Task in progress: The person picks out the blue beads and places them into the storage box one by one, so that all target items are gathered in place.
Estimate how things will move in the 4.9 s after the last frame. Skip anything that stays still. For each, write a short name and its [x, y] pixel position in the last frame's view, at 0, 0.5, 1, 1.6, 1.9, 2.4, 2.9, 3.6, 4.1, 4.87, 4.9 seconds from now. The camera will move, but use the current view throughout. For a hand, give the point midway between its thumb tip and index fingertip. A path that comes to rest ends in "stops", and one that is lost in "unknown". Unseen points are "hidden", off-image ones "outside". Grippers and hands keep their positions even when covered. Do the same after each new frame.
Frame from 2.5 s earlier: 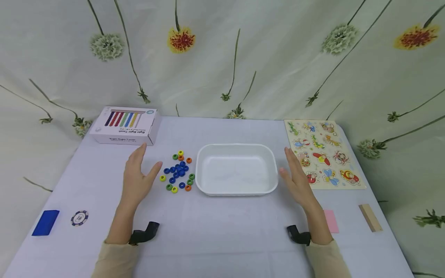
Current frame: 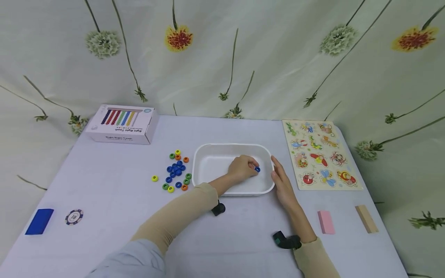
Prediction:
blue bead: [169, 169] [169, 169] [169, 169] [169, 169] [169, 169] [172, 158] [246, 151] [254, 166] stops
left hand: [249, 170] [236, 161] [152, 156] [159, 166] [160, 168] [166, 156] [237, 153] [244, 166] [239, 163] [161, 174] [161, 175]

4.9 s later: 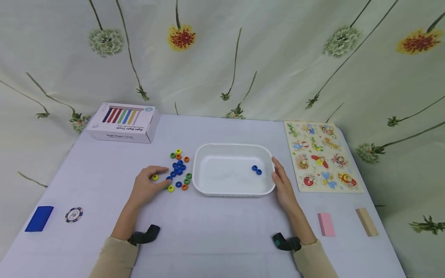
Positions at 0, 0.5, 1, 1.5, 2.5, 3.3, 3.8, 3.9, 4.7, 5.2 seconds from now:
blue bead: [169, 178] [169, 176] [234, 154] [251, 166] [253, 171] stops
blue bead: [173, 174] [173, 174] [173, 174] [173, 174] [173, 174] [173, 173] [181, 165] [196, 162] [249, 160] [252, 166]
left hand: [161, 174] [162, 175] [225, 154] [244, 167] [163, 158] [165, 173] [174, 164] [188, 162] [240, 160] [242, 165]

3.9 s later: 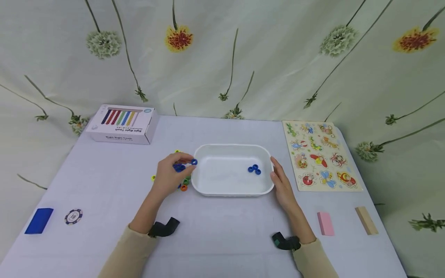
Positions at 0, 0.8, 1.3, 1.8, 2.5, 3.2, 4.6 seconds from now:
blue bead: [194, 162] [248, 160] [251, 166] stops
blue bead: [174, 166] [174, 166] [174, 166] [174, 166] [174, 166] [174, 166] [247, 165]
left hand: [187, 162] [239, 160] [241, 166] [206, 158] [163, 163] [166, 165] [238, 166]

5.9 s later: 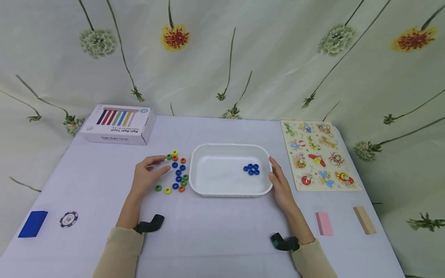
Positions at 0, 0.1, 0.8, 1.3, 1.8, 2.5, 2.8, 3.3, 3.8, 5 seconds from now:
blue bead: [175, 164] [175, 164] [175, 165] [196, 152] [244, 163] [245, 166] stops
blue bead: [183, 168] [183, 168] [183, 168] [183, 168] [183, 168] [183, 168] [183, 168] [183, 168] [183, 168] [207, 149]
left hand: [159, 160] [162, 162] [166, 164] [189, 153] [235, 164] [237, 172] [235, 172] [177, 156] [172, 163] [199, 150]

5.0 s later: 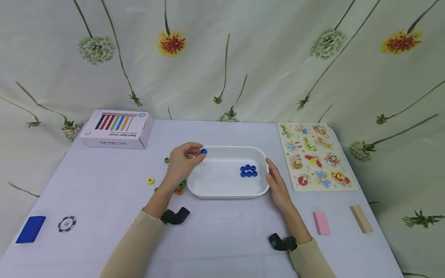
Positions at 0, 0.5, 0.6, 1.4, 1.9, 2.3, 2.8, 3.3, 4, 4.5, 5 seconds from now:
blue bead: [204, 151] [237, 164] [237, 166] [239, 169] stops
blue bead: [177, 176] [177, 176] [177, 176] [177, 176] [177, 176] [177, 176] [177, 175] [193, 152] [234, 168] [236, 172] [236, 172]
left hand: [196, 152] [229, 164] [229, 166] [195, 158] [163, 165] [167, 172] [169, 174] [187, 153] [226, 169] [226, 168] [166, 169]

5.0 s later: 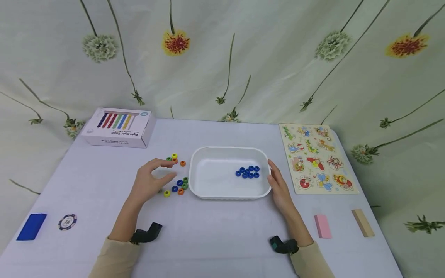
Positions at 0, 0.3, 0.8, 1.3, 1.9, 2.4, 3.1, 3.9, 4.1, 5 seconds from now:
blue bead: [179, 183] [179, 183] [179, 182] [178, 178] [234, 155] [237, 165] stops
blue bead: [175, 188] [175, 188] [175, 188] [175, 188] [175, 188] [175, 188] [175, 188] [175, 188] [175, 188] [173, 175]
left hand: [168, 169] [169, 176] [171, 180] [172, 176] [226, 156] [230, 166] [194, 163] [161, 183] [163, 186] [166, 175]

